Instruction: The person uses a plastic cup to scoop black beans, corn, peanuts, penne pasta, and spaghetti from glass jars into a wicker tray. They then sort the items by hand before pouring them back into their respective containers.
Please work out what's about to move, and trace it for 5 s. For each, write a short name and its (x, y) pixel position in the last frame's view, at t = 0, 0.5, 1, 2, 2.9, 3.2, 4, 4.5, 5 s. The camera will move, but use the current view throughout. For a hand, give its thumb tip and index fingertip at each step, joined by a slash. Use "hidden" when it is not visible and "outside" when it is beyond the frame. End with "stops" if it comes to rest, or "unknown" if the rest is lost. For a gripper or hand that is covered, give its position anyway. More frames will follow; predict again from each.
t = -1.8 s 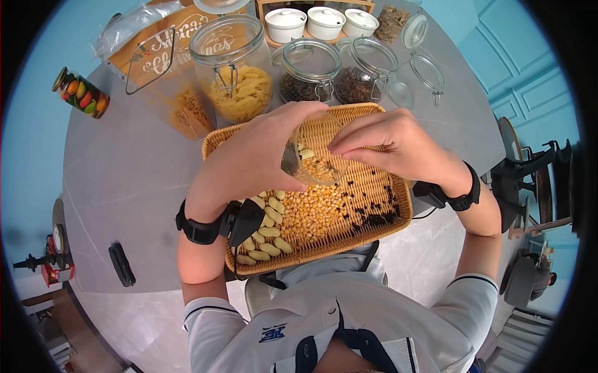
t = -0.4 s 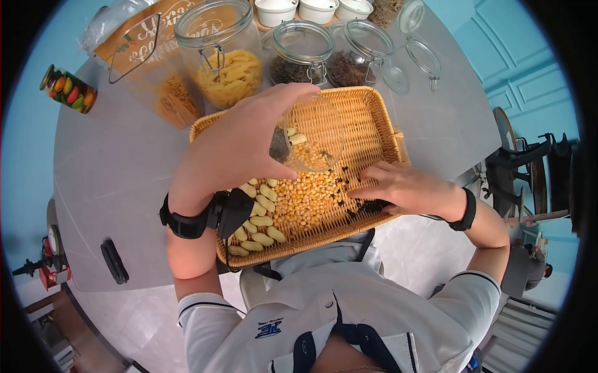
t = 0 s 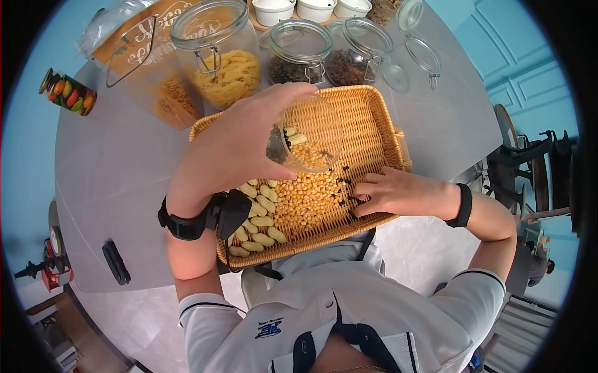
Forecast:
clear plastic cup: (304, 136) (303, 135) (304, 134) (320, 138) (319, 140) stops
bunch of black beans: (277, 145) (277, 144) (278, 143) (295, 148) (292, 151) (292, 152) (289, 151) stops
left hand: (289, 171)/(313, 88) (288, 170)/(312, 87) (292, 172)/(311, 87) (311, 179)/(330, 91) unknown
right hand: (380, 211)/(369, 212) (385, 208)/(379, 207) (387, 204)/(387, 202) (383, 156)/(375, 152) (345, 178)/(332, 172) (378, 175)/(375, 168) (367, 217)/(367, 213) (371, 213)/(368, 209) (365, 213)/(364, 209)

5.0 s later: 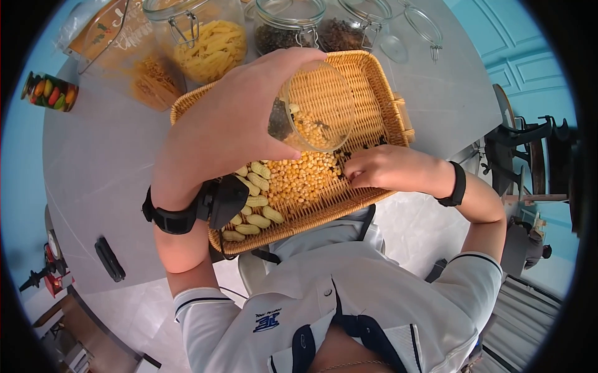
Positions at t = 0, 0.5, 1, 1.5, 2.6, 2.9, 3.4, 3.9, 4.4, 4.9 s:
clear plastic cup: (311, 108) (310, 109) (311, 108) (313, 107) (316, 102) (316, 91) (352, 71) outside outside outside
bunch of black beans: (278, 120) (278, 121) (278, 119) (282, 119) (284, 119) (287, 112) (335, 97) (385, 3) outside hidden
left hand: (294, 148)/(321, 57) (297, 148)/(320, 57) (295, 147)/(321, 54) (298, 149)/(322, 55) (305, 150)/(317, 47) (309, 145)/(308, 40) (335, 131)/(282, 12) (247, 0)/(220, 90) (177, 17)/(183, 108) (185, 22)/(196, 101)
right hand: (367, 189)/(366, 184) (386, 175)/(384, 174) (388, 172)/(388, 168) (379, 154)/(374, 151) (335, 115)/(327, 110) (355, 113)/(352, 32) (339, 123)/outside (368, 14)/outside outside outside

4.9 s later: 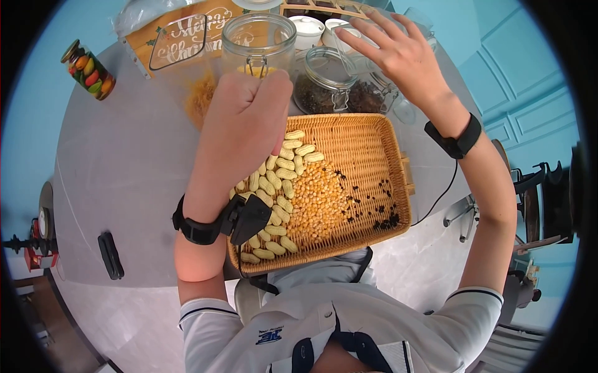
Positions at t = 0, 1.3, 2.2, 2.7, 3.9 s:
clear plastic cup: (360, 51) (354, 144) (346, 143) (347, 146) (348, 155)
left hand: (286, 74)/(277, 135) (346, 186)/(353, 104) (336, 180)/(345, 108) (341, 184)/(345, 110) (341, 194)/(355, 117)
right hand: (389, 43)/(337, 28) (380, 188)/(377, 178) (391, 214)/(389, 212) (390, 202)/(388, 200) (365, 174)/(351, 171)

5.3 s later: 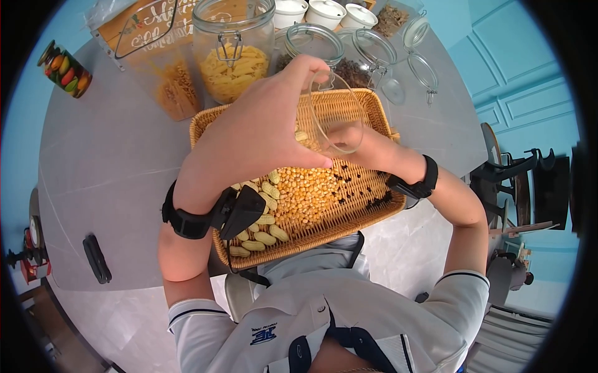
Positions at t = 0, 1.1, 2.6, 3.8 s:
right hand: (330, 158)/(324, 148) (327, 158)/(324, 151) (370, 105)/(364, 95) (346, 165)/(340, 151)

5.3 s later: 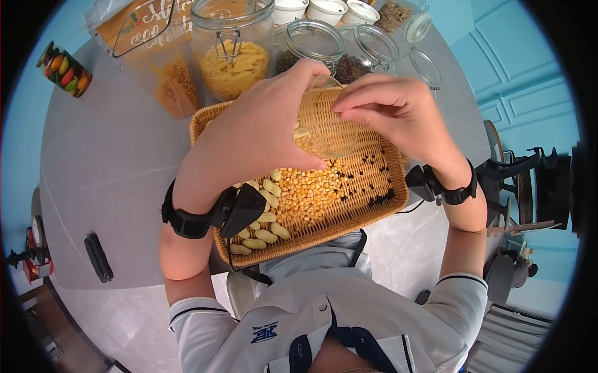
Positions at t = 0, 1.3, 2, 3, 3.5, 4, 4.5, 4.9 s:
left hand: (318, 161)/(327, 74) (311, 156)/(317, 70) (312, 155)/(318, 69) (310, 157)/(319, 73) (314, 158)/(320, 74) (310, 158)/(318, 72) (308, 157)/(315, 72) (311, 154)/(313, 75)
right hand: (348, 113)/(341, 103) (339, 170)/(335, 163) (339, 172)/(337, 164) (344, 168)/(340, 163) (359, 121)/(359, 110) (344, 116)/(336, 109) (316, 145)/(310, 138) (350, 110)/(344, 105)

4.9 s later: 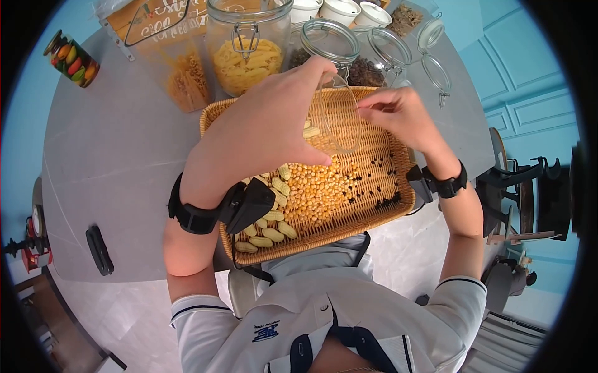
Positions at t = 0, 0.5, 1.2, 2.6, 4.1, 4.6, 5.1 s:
right hand: (362, 112)/(357, 107) (382, 104)/(374, 94) (393, 165)/(388, 155) (378, 154)/(373, 141) (373, 134)/(370, 118) (381, 174)/(375, 163) (386, 177)/(381, 170)

